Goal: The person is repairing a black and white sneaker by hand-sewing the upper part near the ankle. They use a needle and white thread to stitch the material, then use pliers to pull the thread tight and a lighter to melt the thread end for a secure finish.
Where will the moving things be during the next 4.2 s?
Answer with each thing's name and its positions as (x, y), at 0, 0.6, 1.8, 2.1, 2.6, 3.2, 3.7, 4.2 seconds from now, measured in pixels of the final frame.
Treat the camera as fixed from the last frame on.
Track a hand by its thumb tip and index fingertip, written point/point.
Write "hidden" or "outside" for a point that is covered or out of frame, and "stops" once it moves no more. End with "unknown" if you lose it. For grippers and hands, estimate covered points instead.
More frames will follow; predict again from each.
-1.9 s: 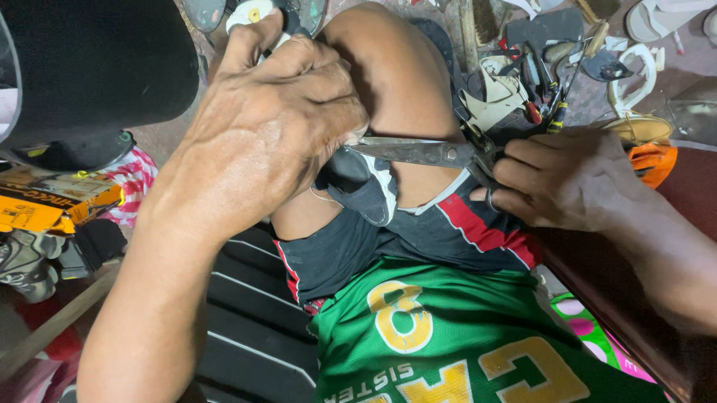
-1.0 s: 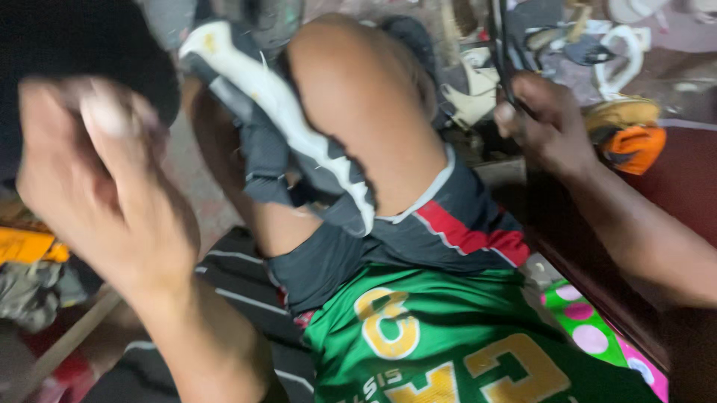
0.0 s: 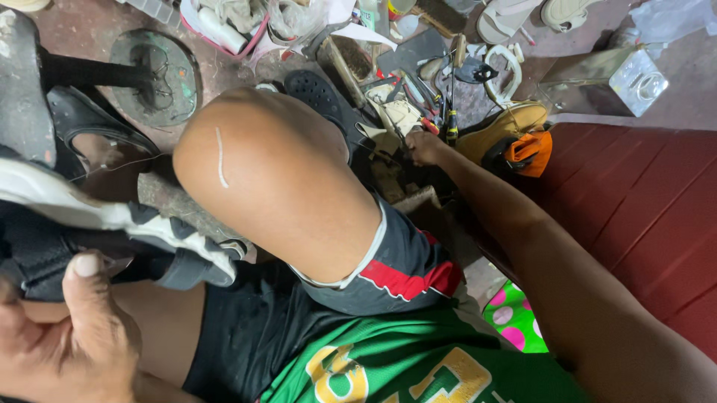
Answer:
black and white sneaker-style sandal: (95, 229) (127, 215) (93, 270) (86, 257) (151, 219) (152, 284) (151, 307) (79, 288)
red lighter: hidden hidden hidden hidden hidden hidden (480, 132) (275, 277)
left hand: (94, 290)/(48, 286) (170, 244)/(135, 253) (155, 242)/(147, 225) (160, 240)/(151, 226) (136, 280)/(128, 259) (187, 318)/(149, 312) (182, 326)/(129, 327) (122, 305)/(61, 308)
right hand: (396, 152)/(405, 139) (389, 84)/(386, 71) (387, 75)/(396, 64) (390, 87)/(401, 69) (414, 89)/(427, 83) (413, 146)/(410, 154) (521, 97)/(505, 97) (215, 263)/(210, 239)

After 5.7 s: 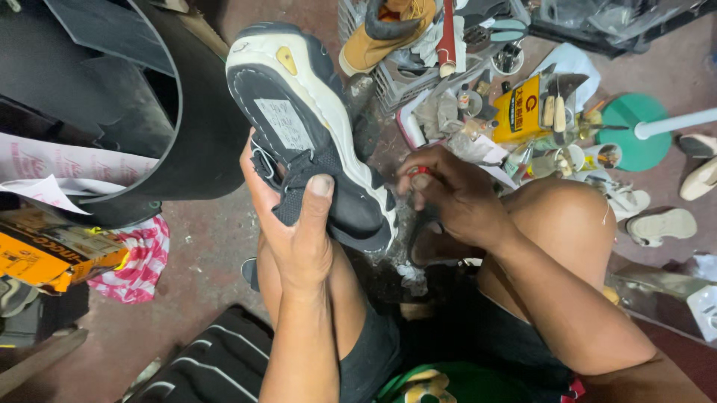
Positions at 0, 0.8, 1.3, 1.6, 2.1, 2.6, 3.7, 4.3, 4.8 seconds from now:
black and white sneaker-style sandal: (311, 140) (341, 133) (362, 142) (358, 139) (339, 141) (358, 147) (344, 144) (347, 145) (352, 146)
red lighter: (419, 174) (403, 195) (398, 195) (401, 195) stops
left hand: (323, 175)/(271, 128) (365, 180)/(297, 134) (378, 190)/(303, 136) (378, 188)/(305, 134) (364, 191)/(289, 138) (379, 197)/(307, 139) (367, 195)/(294, 140) (370, 197)/(296, 139) (375, 198)/(300, 140)
right hand: (416, 174)/(406, 171) (395, 182)/(400, 215) (404, 210)/(388, 199) (406, 196)/(395, 204) (406, 183)/(401, 212) (406, 207)/(404, 198) (409, 179)/(406, 210) (410, 180)/(407, 210) (412, 182)/(412, 208)

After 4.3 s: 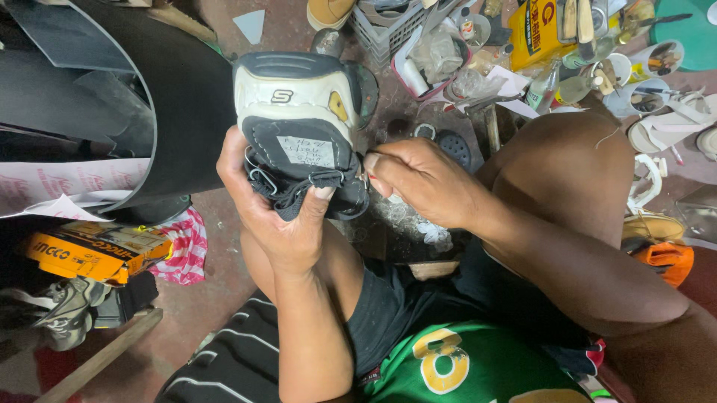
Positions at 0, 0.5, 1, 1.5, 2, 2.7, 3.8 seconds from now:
right hand: (378, 158)/(383, 189) (383, 160)/(390, 186) (382, 158)/(385, 187) (388, 160)/(395, 186) (386, 155)/(397, 188) (384, 163)/(392, 177) (379, 155)/(387, 182)

